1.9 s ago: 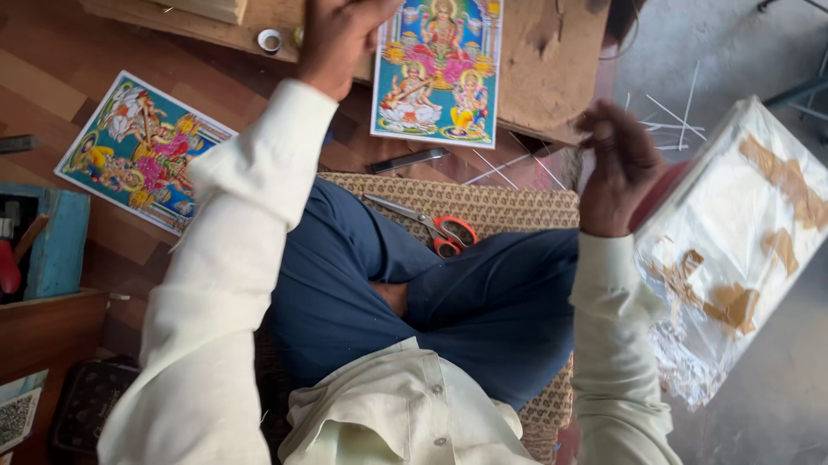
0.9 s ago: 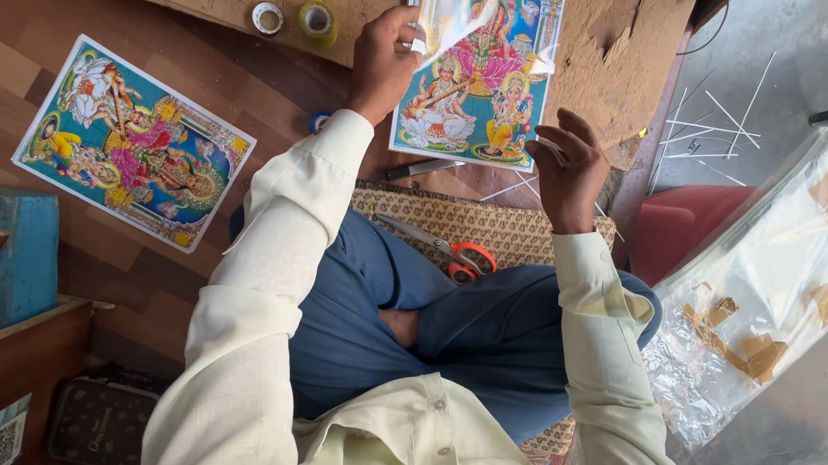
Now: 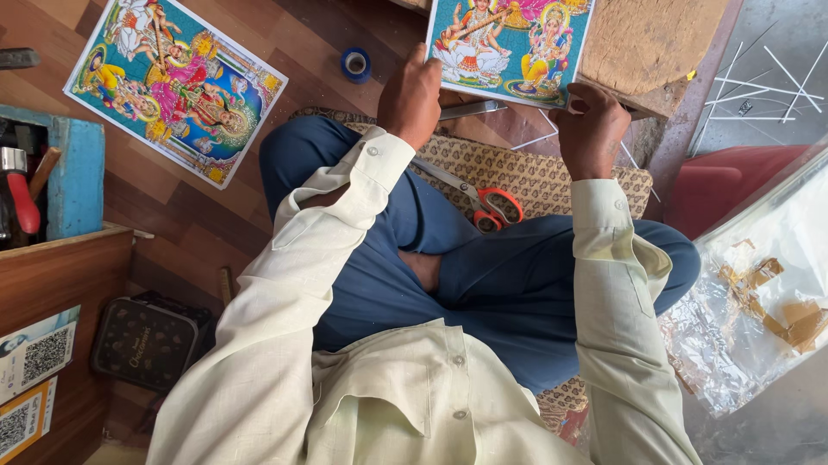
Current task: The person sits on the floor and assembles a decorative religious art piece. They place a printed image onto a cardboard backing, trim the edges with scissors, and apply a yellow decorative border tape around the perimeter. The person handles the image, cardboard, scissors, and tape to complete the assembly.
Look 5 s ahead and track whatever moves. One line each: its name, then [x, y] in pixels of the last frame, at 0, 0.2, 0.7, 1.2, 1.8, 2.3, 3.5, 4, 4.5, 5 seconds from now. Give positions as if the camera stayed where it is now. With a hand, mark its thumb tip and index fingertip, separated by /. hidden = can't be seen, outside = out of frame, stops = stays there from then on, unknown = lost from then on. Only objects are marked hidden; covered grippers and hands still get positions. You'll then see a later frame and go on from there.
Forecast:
deity picture on cardboard backing: [507, 39] [506, 43] [508, 38] [509, 23] [510, 28] [512, 28] [510, 32] [515, 24] [515, 34] [515, 34]
clear plastic sheet: [507, 39] [506, 43] [506, 38] [509, 23] [507, 29] [507, 29] [509, 32] [515, 24] hidden hidden
left hand: [427, 88]/[432, 77] [426, 84]/[431, 76] [427, 81]/[431, 76] [429, 84]/[430, 72] [443, 80]/[436, 65] [447, 80]/[434, 39] [442, 79]/[429, 74] [444, 76]/[432, 72] outside unknown
right hand: [552, 113]/[570, 85] [551, 114]/[567, 89] [551, 112]/[568, 88] [541, 107]/[567, 88] [543, 102]/[573, 79] [541, 101]/[571, 79] [546, 99]/[566, 83] [548, 96]/[568, 78] [558, 105]/[590, 85] [581, 112]/[587, 102]

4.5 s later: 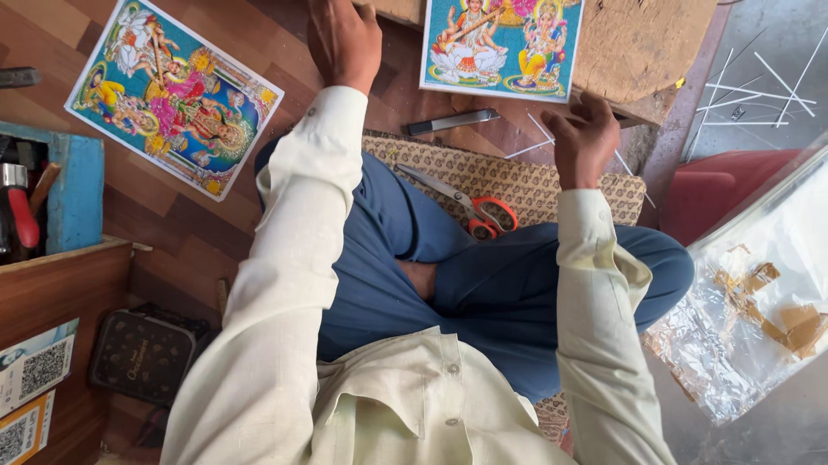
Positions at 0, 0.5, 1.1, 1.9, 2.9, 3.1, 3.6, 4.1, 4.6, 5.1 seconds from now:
yellow dotted tape roll: hidden hidden [493, 137] [487, 140] [391, 108] [393, 106] [394, 104] [398, 104] [399, 103] [400, 115]
right hand: [549, 114]/[581, 94] [572, 120]/[577, 110] [530, 137]/[513, 127] [507, 141]/[505, 142] [568, 122]/[563, 130] [571, 122]/[565, 132] [569, 121]/[563, 131] [570, 116]/[566, 129] [569, 116]/[566, 130] [569, 111]/[572, 107]

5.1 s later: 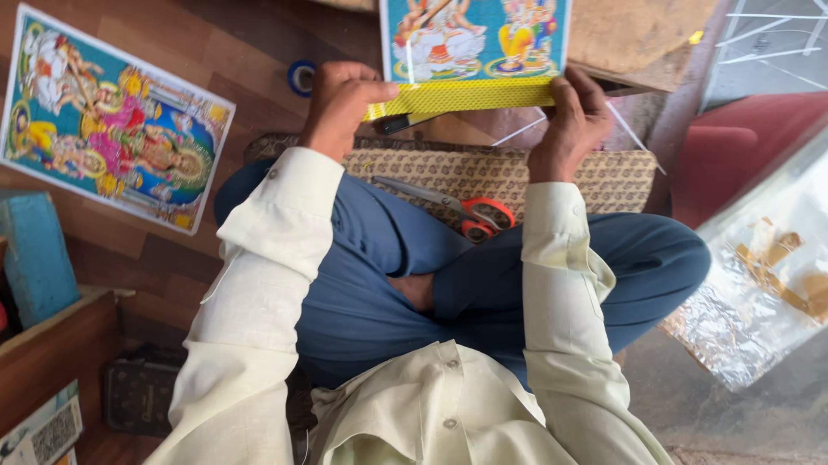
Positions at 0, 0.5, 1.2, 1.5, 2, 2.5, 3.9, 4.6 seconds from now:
orange-handled scissors: [462, 209] [462, 209] [462, 209] [462, 209] [462, 209] [462, 209] [452, 193] [433, 163]
left hand: [390, 91]/[381, 84] [392, 79]/[385, 76] [405, 73]/[400, 72] [406, 69]/[399, 68] [413, 65]/[408, 60] [402, 66]/[405, 15] [409, 62]/[424, 9] [411, 59]/[424, 11]
right hand: [564, 80]/[568, 74] [566, 62]/[574, 52] [488, 111]/[518, 60] [540, 95]/[567, 48] [502, 48]/[552, 48] [488, 50]/[552, 42] [454, 208]/[439, 198] [427, 183]/[422, 158]

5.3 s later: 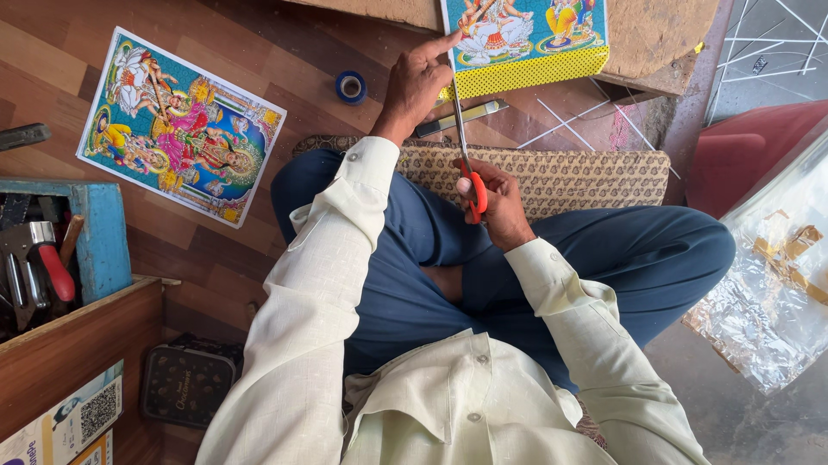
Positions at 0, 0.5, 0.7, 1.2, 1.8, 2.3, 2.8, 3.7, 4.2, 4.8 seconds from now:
deity picture on cardboard backing: [527, 30] [527, 30] [527, 30] [527, 30] [527, 30] [527, 30] [516, 2] [505, 36] stops
orange-handled scissors: [466, 161] [502, 181] stops
left hand: [444, 73]/[457, 32] [442, 72]/[458, 32] [441, 73]/[457, 30] [439, 77]/[458, 34] outside [460, 53]/[464, 29] [457, 53]/[447, 18] [461, 81]/[444, 2] [457, 77]/[443, 2] [485, 78]/[435, 11]
right hand: [458, 182]/[453, 164] [518, 219]/[522, 178] [527, 130]/[556, 90] [499, 59]/[558, 4] [495, 59]/[553, 3] [510, 55]/[556, 10] [536, 49]/[574, 16] [552, 82]/[565, 50] [545, 83]/[565, 43] [521, 81]/[562, 46]

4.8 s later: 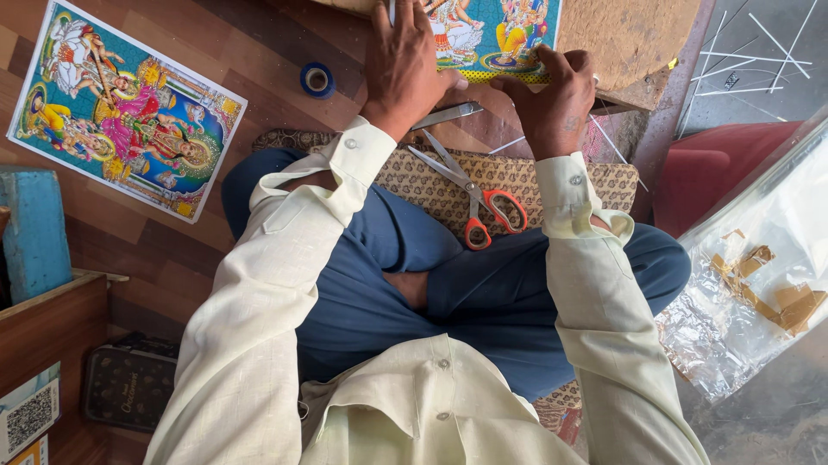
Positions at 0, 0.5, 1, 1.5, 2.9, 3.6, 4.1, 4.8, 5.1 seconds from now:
deity picture on cardboard backing: [481, 32] [479, 36] [484, 42] [485, 39] [753, 262] [689, 245] [694, 262] [670, 281] [632, 282]
left hand: [462, 78]/[411, 3] [468, 75]/[409, 7] [407, 69]/[410, 9] [406, 16]/outside [565, 31]/outside [514, 51]/[513, 23] [512, 50]/[510, 24] [515, 69]/[514, 75] [511, 68]/[511, 76]
right hand: [498, 84]/[541, 51] [499, 84]/[537, 50] [546, 81]/[536, 45] [555, 80]/[568, 35] [662, 84]/[675, 56] [669, 92]/[644, 89] [683, 106]/[669, 98] [680, 117]/[662, 133] [681, 119]/[661, 138]

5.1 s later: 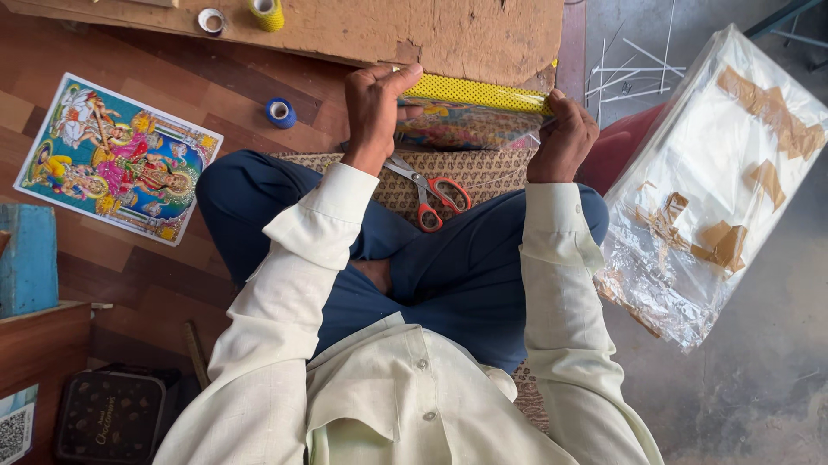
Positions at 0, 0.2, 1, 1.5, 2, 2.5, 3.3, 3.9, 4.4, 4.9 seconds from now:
deity picture on cardboard backing: [468, 119] [473, 117] [452, 120] [442, 123] [447, 117] [453, 112] [461, 62] [504, 42] [507, 57] [449, 25]
left hand: [416, 67]/[421, 76] [416, 67]/[418, 80] [418, 63]/[406, 48] [388, 98]/[391, 90] [395, 96]/[379, 66] [395, 87]/[383, 54] outside [379, 36]/[405, 50] [443, 117]/[446, 104] [423, 92]/[419, 72]
right hand: [564, 95]/[555, 114] [559, 99]/[556, 97] [484, 105]/[485, 91] [478, 113]/[479, 104] [509, 101]/[520, 82] [520, 107]/[534, 85] [496, 129]/[486, 118] [525, 111]/[516, 97] [519, 106]/[511, 98] [521, 116]/[525, 113]

